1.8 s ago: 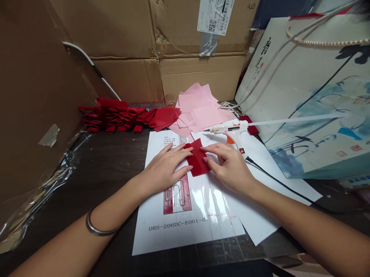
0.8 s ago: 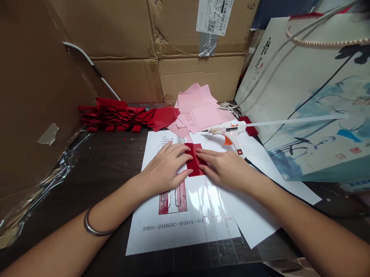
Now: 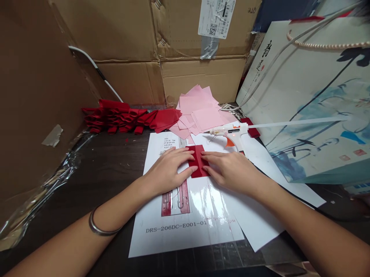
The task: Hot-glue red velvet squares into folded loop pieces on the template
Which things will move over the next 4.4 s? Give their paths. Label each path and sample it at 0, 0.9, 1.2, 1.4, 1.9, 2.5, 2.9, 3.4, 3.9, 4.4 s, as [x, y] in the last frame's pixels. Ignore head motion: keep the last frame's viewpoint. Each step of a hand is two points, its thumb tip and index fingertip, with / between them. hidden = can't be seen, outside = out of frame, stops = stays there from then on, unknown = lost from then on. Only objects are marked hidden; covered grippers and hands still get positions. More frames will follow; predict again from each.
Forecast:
left hand: [195, 168]/[197, 159] [194, 171]/[197, 155] [195, 171]/[197, 155] [195, 170]/[197, 153] [195, 170]/[197, 156] [191, 162]/[193, 156] [193, 165]/[194, 157] [195, 168]/[194, 156] [195, 169]/[196, 154] [197, 175]/[193, 154]
right hand: [209, 166]/[203, 164] [207, 167]/[199, 161] [217, 154]/[207, 152] [214, 155]/[205, 154] [200, 169]/[190, 164] [195, 189]/[191, 172] [194, 202]/[188, 183] [205, 164]/[196, 157] [205, 162]/[200, 157] [201, 171]/[192, 175]

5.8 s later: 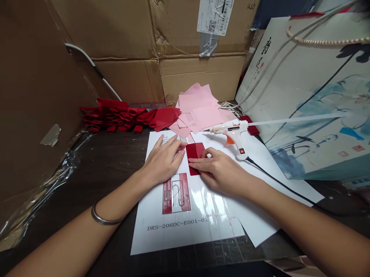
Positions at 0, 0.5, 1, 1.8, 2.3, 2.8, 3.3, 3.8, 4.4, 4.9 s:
white hot glue gun: [232, 131] [232, 131] [232, 131] [231, 130] [230, 136] [227, 136] [225, 136] [224, 136] [225, 138] [227, 141]
left hand: [184, 151]/[187, 149] [188, 156]/[194, 153] [193, 164]/[197, 154] [196, 166]/[202, 155] [200, 164]/[200, 155] [199, 163]/[202, 151] stops
right hand: [203, 170]/[189, 168] [203, 170]/[190, 169] [215, 165]/[214, 168] [225, 135]/[229, 147] [225, 144]/[228, 153] [223, 143]/[225, 151] [222, 144]/[228, 153] [221, 145]/[237, 155] [222, 146]/[242, 157] [224, 149]/[241, 158]

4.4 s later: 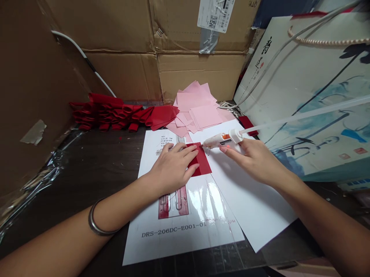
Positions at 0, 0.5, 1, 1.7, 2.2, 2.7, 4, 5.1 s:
white hot glue gun: [226, 138] [228, 142] [239, 151] [239, 156] [239, 154] [237, 153] [235, 143] [228, 146]
right hand: [222, 147]/[243, 158] [223, 150]/[241, 160] [237, 161]/[253, 168] [236, 166]/[249, 170] [236, 165]/[265, 169] [235, 163]/[259, 169] [232, 152]/[242, 160] [227, 155]/[230, 159]

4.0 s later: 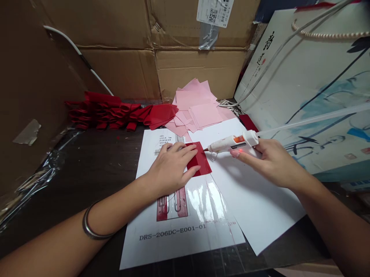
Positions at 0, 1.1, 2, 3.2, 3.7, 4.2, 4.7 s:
white hot glue gun: [236, 142] [229, 146] [223, 130] [232, 130] stops
right hand: [232, 152]/[242, 160] [227, 155]/[231, 159] [219, 139]/[235, 149] [201, 143]/[200, 150] [203, 143]/[199, 148] [206, 148]/[193, 147] [207, 147]/[198, 143]

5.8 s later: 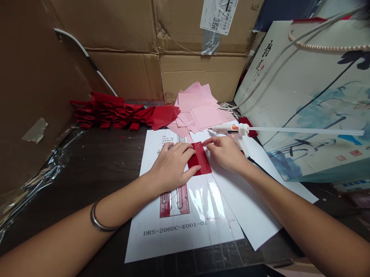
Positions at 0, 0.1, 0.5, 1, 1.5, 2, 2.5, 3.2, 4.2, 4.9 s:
red velvet square: [199, 158] [200, 158] [197, 159] [194, 158] stops
left hand: [199, 166]/[196, 156] [199, 166]/[196, 155] [190, 163]/[197, 154] [191, 166]/[193, 152] [189, 165]/[189, 151] [186, 163]/[188, 150] [182, 162]/[189, 150] [188, 163]/[190, 156] [189, 164]/[193, 150] [189, 164]/[194, 149]
right hand: [209, 145]/[202, 148] [209, 145]/[202, 149] [210, 149]/[204, 157] [202, 158]/[196, 147] [199, 163]/[189, 148] [197, 167]/[189, 150] [196, 167]/[188, 152] [198, 190]/[191, 170] [194, 205]/[192, 171] [196, 204]/[192, 173]

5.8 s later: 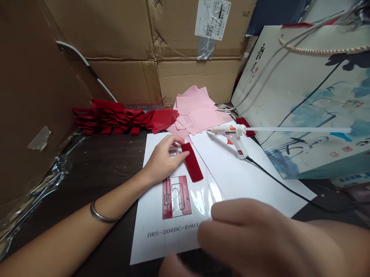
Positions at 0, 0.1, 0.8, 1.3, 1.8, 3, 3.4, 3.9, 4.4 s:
red velvet square: [192, 162] [194, 157] [194, 161] [195, 155] [194, 156] [191, 160] [197, 159] [192, 161] [190, 160]
left hand: [188, 152]/[185, 146] [187, 148]/[181, 146] [188, 155]/[189, 153] [190, 161]/[191, 145] [191, 159]/[198, 152] [193, 159]/[199, 160] [189, 156]/[194, 151] [186, 148]/[186, 151] [190, 149]/[192, 149]

